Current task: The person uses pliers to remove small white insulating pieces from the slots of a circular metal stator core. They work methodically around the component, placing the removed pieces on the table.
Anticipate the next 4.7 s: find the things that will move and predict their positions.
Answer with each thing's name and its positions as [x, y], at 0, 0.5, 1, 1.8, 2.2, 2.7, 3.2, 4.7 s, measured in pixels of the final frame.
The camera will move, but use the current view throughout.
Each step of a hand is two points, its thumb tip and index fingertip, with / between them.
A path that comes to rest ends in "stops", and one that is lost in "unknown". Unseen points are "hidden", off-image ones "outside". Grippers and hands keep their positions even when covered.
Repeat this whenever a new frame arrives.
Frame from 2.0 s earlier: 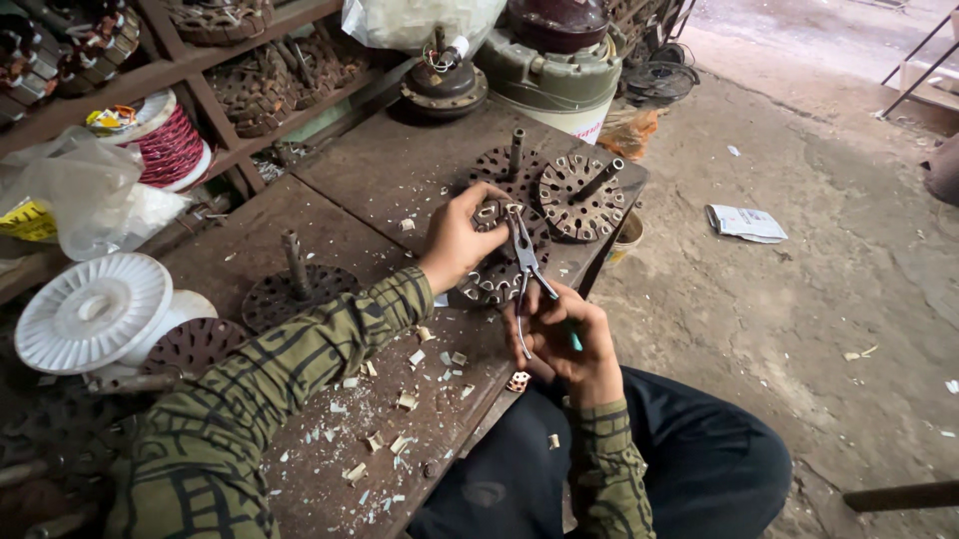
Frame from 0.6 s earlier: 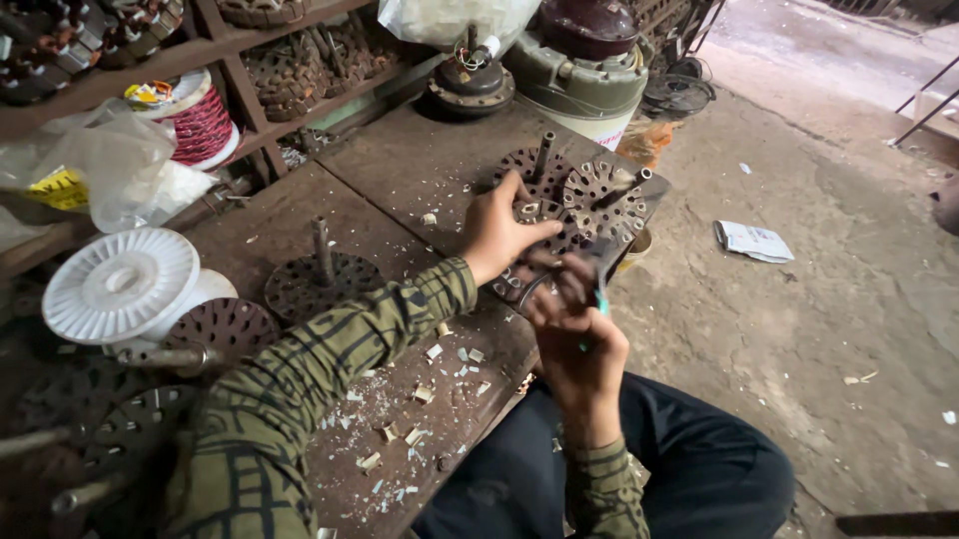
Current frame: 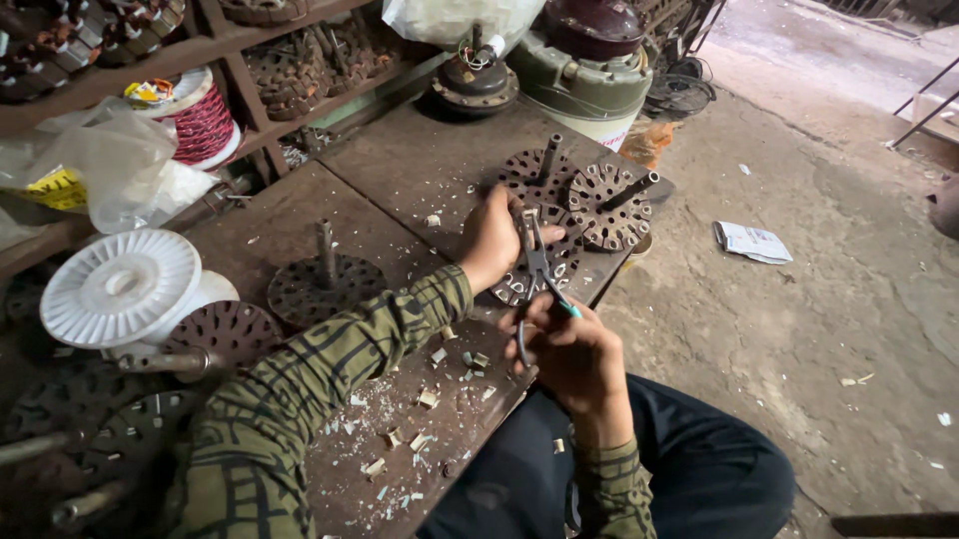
needle-nose pliers with green grip: [536, 262] [540, 259] [541, 258] [826, 341] [667, 287] [598, 327] [599, 318] [667, 314]
left hand: [562, 232]/[519, 213] [552, 234]/[516, 215] [552, 232]/[514, 211] [549, 233]/[510, 200] [552, 244]/[540, 198] [576, 253]/[584, 231] [577, 253]/[584, 234] [576, 248]/[585, 225]
right hand: [562, 335]/[533, 314] [582, 320]/[550, 304] [575, 322]/[538, 308] [716, 352]/[740, 319] [655, 354]/[639, 328] [630, 364]/[616, 353] [628, 354]/[614, 337] [702, 360]/[689, 341]

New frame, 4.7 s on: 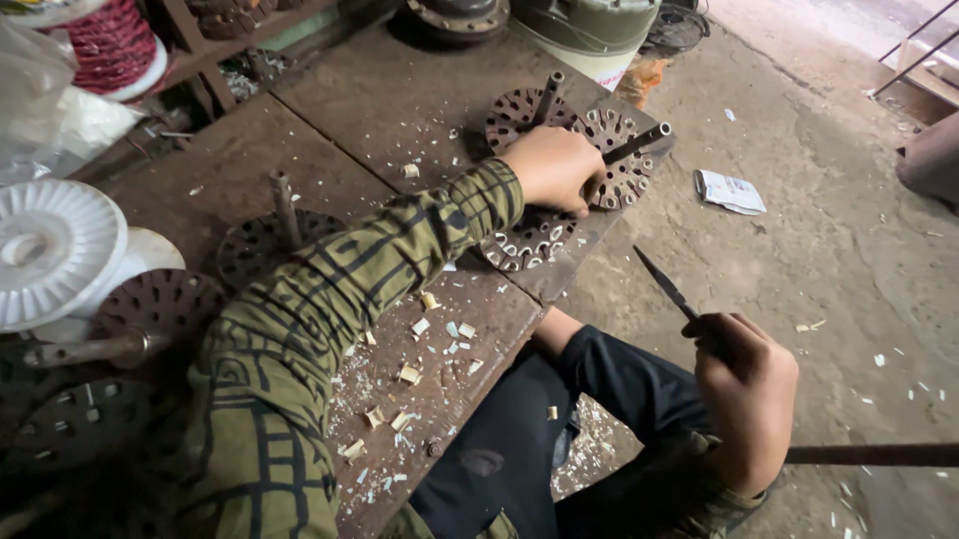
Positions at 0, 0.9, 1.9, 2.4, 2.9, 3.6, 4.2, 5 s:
needle-nose pliers with green grip: [677, 298] [599, 291] [698, 293] [594, 300] [583, 303] [664, 302] [585, 314] [551, 281]
round slotted stator core with shaft and white inserts: [527, 228] [529, 230] [526, 234] [524, 233] [518, 239] [515, 241] [486, 240] [478, 239]
left hand: [577, 218]/[587, 192] [581, 219]/[588, 196] [580, 218]/[584, 196] [580, 215]/[579, 195] [575, 216]/[577, 191] [574, 218]/[573, 189] [543, 249]/[541, 219] [532, 190]/[513, 198]
right hand: [712, 350]/[699, 329] [635, 339]/[616, 319] [690, 340]/[682, 341] [619, 354]/[602, 342] [616, 330]/[594, 341] [691, 336]/[680, 359] [591, 345]/[583, 359] [573, 347]/[546, 328]

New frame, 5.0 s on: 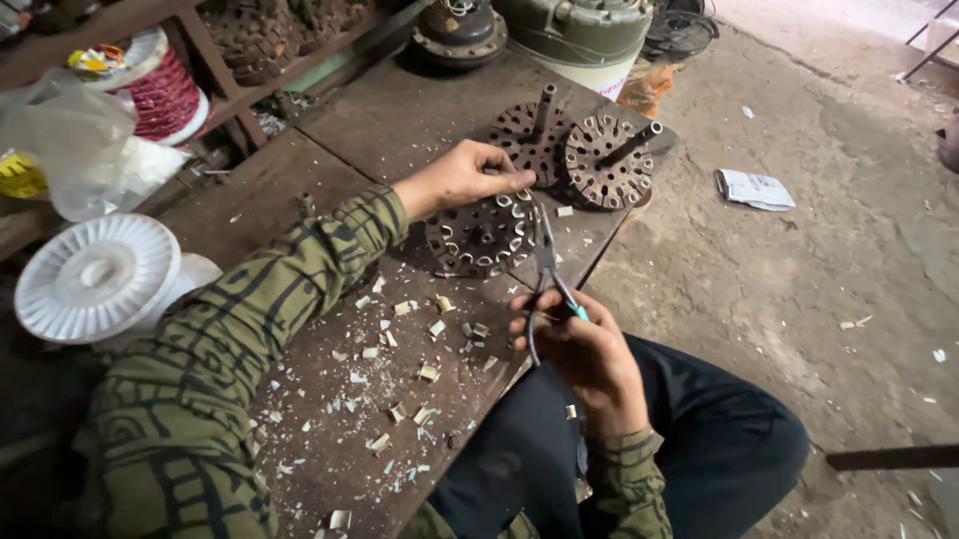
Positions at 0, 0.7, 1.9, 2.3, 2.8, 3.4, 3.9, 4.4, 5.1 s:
needle-nose pliers with green grip: [545, 259] [533, 246] [533, 238] [567, 225] [583, 233] [516, 236] [515, 230] [692, 266] [529, 240]
round slotted stator core with shaft and white inserts: [482, 232] [484, 233] [518, 220] [516, 224] [502, 224] [499, 226] [500, 224] [494, 229] [493, 229]
left hand: [527, 182]/[513, 192] [528, 182]/[531, 127] [528, 156]/[506, 135] [526, 158]/[513, 155] [528, 152]/[525, 173] [518, 153]/[501, 178] [524, 146]/[501, 179] [519, 149]/[520, 170] [523, 170]/[520, 179]
right hand: [571, 318]/[545, 304] [544, 320]/[531, 293] [556, 312]/[523, 281] [582, 303]/[571, 275] [596, 308]/[567, 265] [531, 314]/[509, 293] [513, 303]/[507, 289] [632, 308]/[638, 306] [539, 309]/[522, 290]

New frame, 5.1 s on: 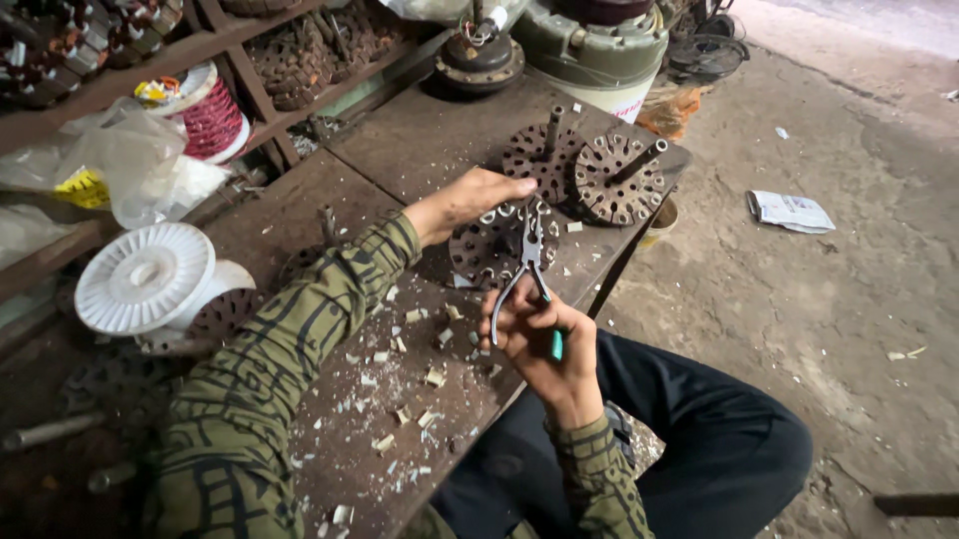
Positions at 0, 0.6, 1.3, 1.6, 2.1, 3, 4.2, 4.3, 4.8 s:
needle-nose pliers with green grip: [532, 253] [541, 254] [571, 264] [546, 264] [544, 263] [726, 301] [544, 264] [568, 260] [539, 286]
round slotted stator core with shaft and white inserts: [503, 244] [499, 247] [505, 241] [501, 245] [500, 242] [492, 248] [484, 252] stops
left hand: [531, 188]/[531, 196] [524, 189]/[529, 193] [559, 202]/[545, 198] [553, 202]/[539, 220] [551, 203]/[545, 219] [538, 193]/[531, 212] [505, 192]/[506, 169] stops
right hand: [540, 319]/[524, 301] [562, 318]/[552, 309] [581, 337]/[563, 312] [550, 328]/[536, 315] [539, 329]/[528, 309] [693, 325]/[693, 294] [560, 320]/[555, 318] [575, 326]/[572, 321] [558, 335]/[540, 342]

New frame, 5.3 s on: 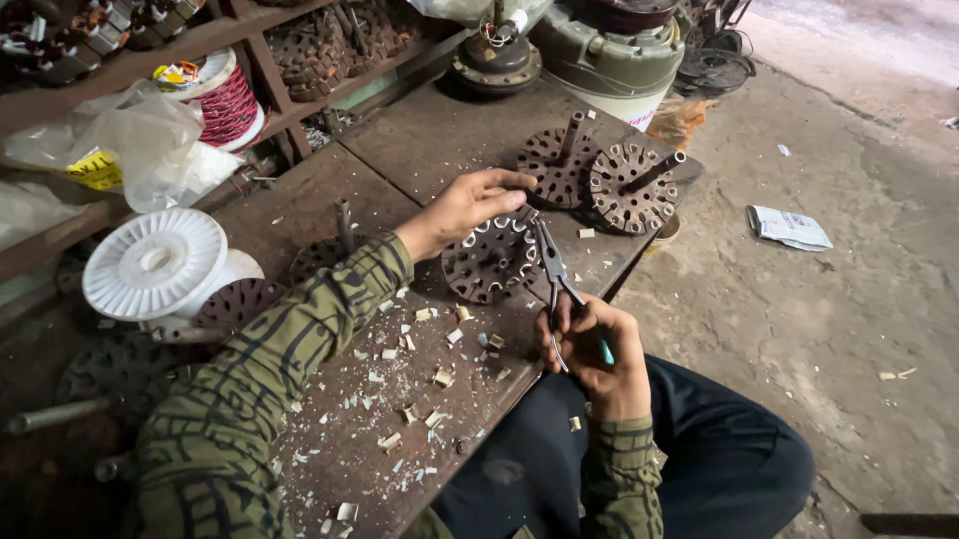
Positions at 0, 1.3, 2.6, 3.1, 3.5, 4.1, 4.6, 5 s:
needle-nose pliers with green grip: [554, 268] [553, 271] [553, 269] [562, 269] [579, 282] [556, 272] [630, 287] [572, 290]
left hand: [518, 200]/[531, 183] [520, 200]/[534, 190] [551, 196]/[538, 214] [541, 195]/[539, 205] [541, 192]/[534, 212] [542, 197]/[532, 213] [540, 193]/[536, 208] [553, 202]/[554, 201]
right hand: [583, 321]/[569, 325] [596, 323]/[585, 327] [574, 331]/[557, 324] [599, 332]/[592, 328] [610, 350]/[585, 337] [596, 328]/[582, 327] [655, 351]/[624, 314] [584, 341]/[573, 325]

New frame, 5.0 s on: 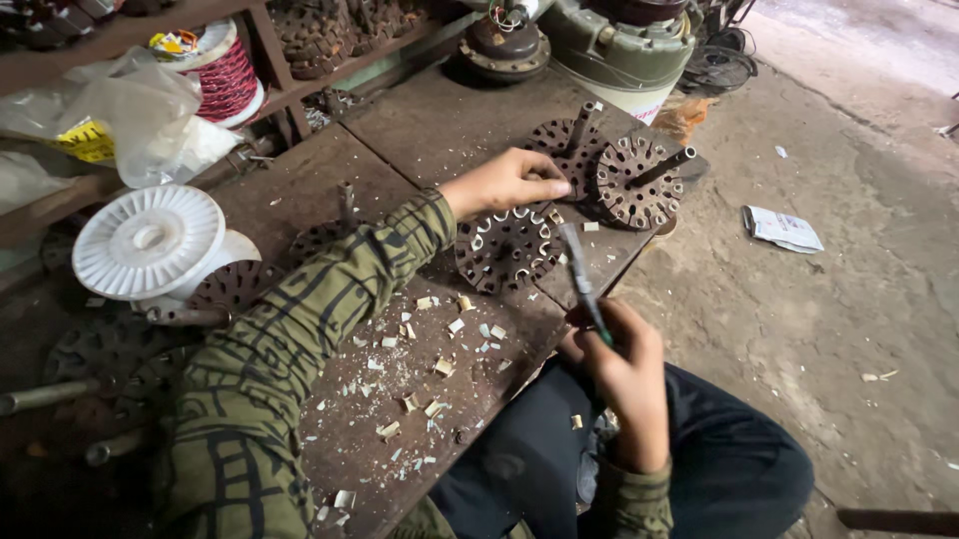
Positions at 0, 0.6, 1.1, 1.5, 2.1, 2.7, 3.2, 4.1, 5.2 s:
needle-nose pliers with green grip: [581, 280] [574, 267] [584, 261] [613, 263] [619, 257] [564, 260] [574, 258] [936, 409] [564, 258]
round slotted stator core with shaft and white inserts: [506, 247] [512, 243] [517, 242] [523, 239] [524, 244] [526, 244] [528, 241] [525, 235] [533, 245]
left hand: [563, 189]/[563, 189] [581, 195]/[574, 202] [589, 200]/[578, 200] [587, 198]/[579, 196] [591, 196]/[564, 194] [590, 199]/[567, 192] [598, 194]/[571, 182] [598, 179]/[545, 197] [591, 166]/[560, 174]
right hand: [592, 332]/[581, 315] [595, 314]/[578, 307] [626, 305]/[592, 309] [662, 294]/[630, 301] [630, 320]/[599, 288] [589, 334]/[556, 300] [600, 329]/[574, 300] [784, 360]/[813, 344] [588, 323]/[567, 314]

